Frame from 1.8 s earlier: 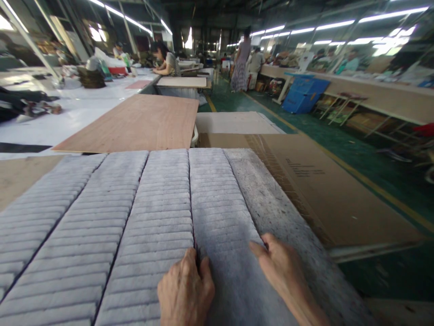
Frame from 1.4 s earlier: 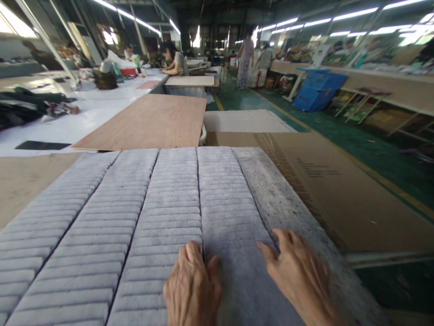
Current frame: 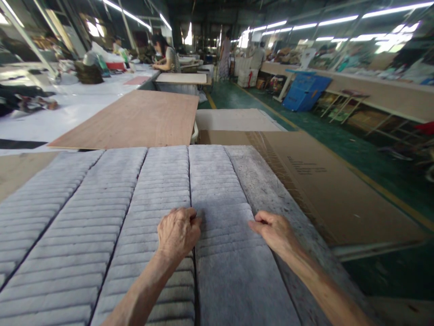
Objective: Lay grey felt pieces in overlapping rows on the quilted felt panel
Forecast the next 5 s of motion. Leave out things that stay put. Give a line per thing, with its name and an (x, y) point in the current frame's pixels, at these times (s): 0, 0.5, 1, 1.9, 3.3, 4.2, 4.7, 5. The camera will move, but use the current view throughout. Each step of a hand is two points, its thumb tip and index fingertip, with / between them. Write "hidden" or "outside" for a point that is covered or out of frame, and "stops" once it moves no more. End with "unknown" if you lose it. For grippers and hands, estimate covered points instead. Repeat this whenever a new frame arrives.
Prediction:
fanned batch of grey felt pieces: (234, 258) (234, 261) (237, 274) (238, 282) (241, 286) (242, 297) stops
left hand: (196, 218)/(195, 226) (197, 219)/(195, 226) (210, 254)/(216, 239) (207, 256)/(215, 241) (205, 256)/(206, 239) (202, 260)/(196, 266) (195, 259)/(194, 274) (195, 260)/(194, 275)
right hand: (252, 222)/(259, 230) (251, 223)/(257, 232) (252, 226)/(252, 217) (262, 263)/(267, 281) (259, 245)/(267, 253) (256, 250)/(260, 240) (262, 261)/(284, 278) (263, 262)/(284, 278)

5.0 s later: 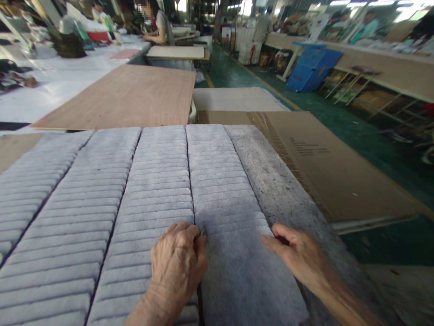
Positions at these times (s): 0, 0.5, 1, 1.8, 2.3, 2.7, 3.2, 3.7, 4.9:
fanned batch of grey felt pieces: (244, 270) (242, 271) (244, 278) (244, 280) (241, 282) (244, 287) (246, 289) (245, 287) (240, 276)
left hand: (196, 236)/(196, 249) (200, 237)/(206, 229) (202, 237)/(200, 238) (198, 237)/(199, 248) (205, 251)/(211, 237) (202, 251)/(199, 252) (198, 246)/(197, 258) (197, 247)/(196, 258) (219, 258)/(209, 220)
right hand: (265, 236)/(285, 250) (267, 234)/(258, 219) (264, 235)/(266, 233) (266, 236)/(274, 249) (268, 240)/(263, 226) (265, 242)/(275, 248) (272, 247)/(277, 258) (271, 247)/(278, 259) (224, 280)/(229, 234)

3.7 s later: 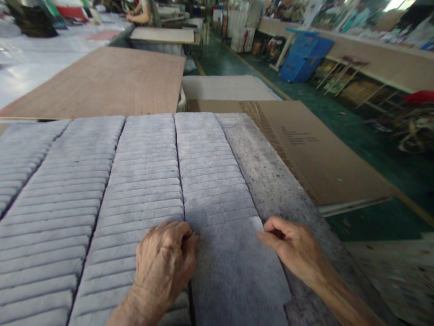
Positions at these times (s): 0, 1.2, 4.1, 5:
fanned batch of grey felt pieces: (234, 270) (230, 260) hidden hidden
left hand: (188, 235)/(187, 247) (210, 245)/(198, 209) unknown
right hand: (260, 230)/(267, 241) (214, 265)/(220, 221) unknown

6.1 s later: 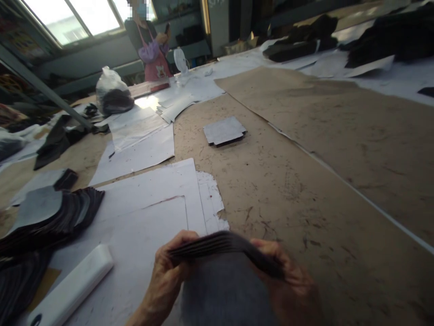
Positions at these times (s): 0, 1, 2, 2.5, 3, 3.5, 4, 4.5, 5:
stack of grey felt pieces: (224, 276) (217, 271) (190, 270) (195, 266) (189, 263) (189, 263) (189, 268) (190, 268) (188, 260)
left hand: (200, 260)/(200, 246) (203, 251)/(205, 244) (171, 260)/(166, 241) outside/(185, 271) (161, 295)/(172, 269) (173, 266)/(177, 240) (175, 248)/(173, 237) (168, 245)/(158, 257) (166, 245)/(171, 225)
right hand: (252, 255)/(251, 253) (246, 254)/(245, 250) (224, 260)/(230, 247) (202, 318)/(213, 277) unknown

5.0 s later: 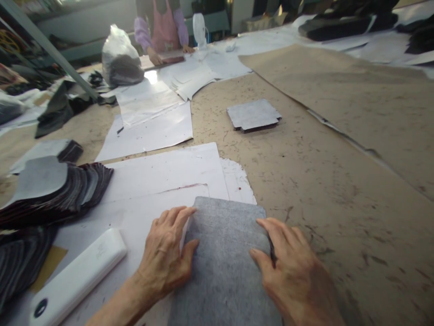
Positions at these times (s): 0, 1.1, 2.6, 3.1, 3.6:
left hand: (189, 238)/(195, 216) (193, 225)/(182, 236) (194, 223)/(187, 224) (194, 216)/(185, 227) (194, 217)/(188, 226)
right hand: (265, 244)/(262, 225) (262, 240)/(271, 261) (262, 235)/(261, 228) (264, 229)/(270, 249) (264, 233)/(270, 249)

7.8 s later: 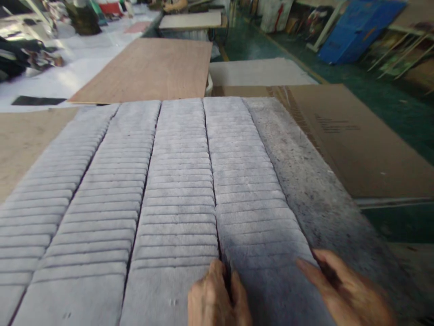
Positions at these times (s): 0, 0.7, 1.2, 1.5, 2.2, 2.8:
stack of grey felt pieces: (268, 276) (270, 284) (272, 288) (271, 290) stops
left hand: (226, 270)/(230, 285) (230, 296)/(231, 283) (225, 321)/(236, 289) (225, 321)/(236, 290) stops
right hand: (301, 257)/(305, 260) (300, 257)/(306, 261) (298, 256)/(308, 262) (302, 266)/(312, 251) (286, 274)/(289, 264) (298, 278)/(301, 285)

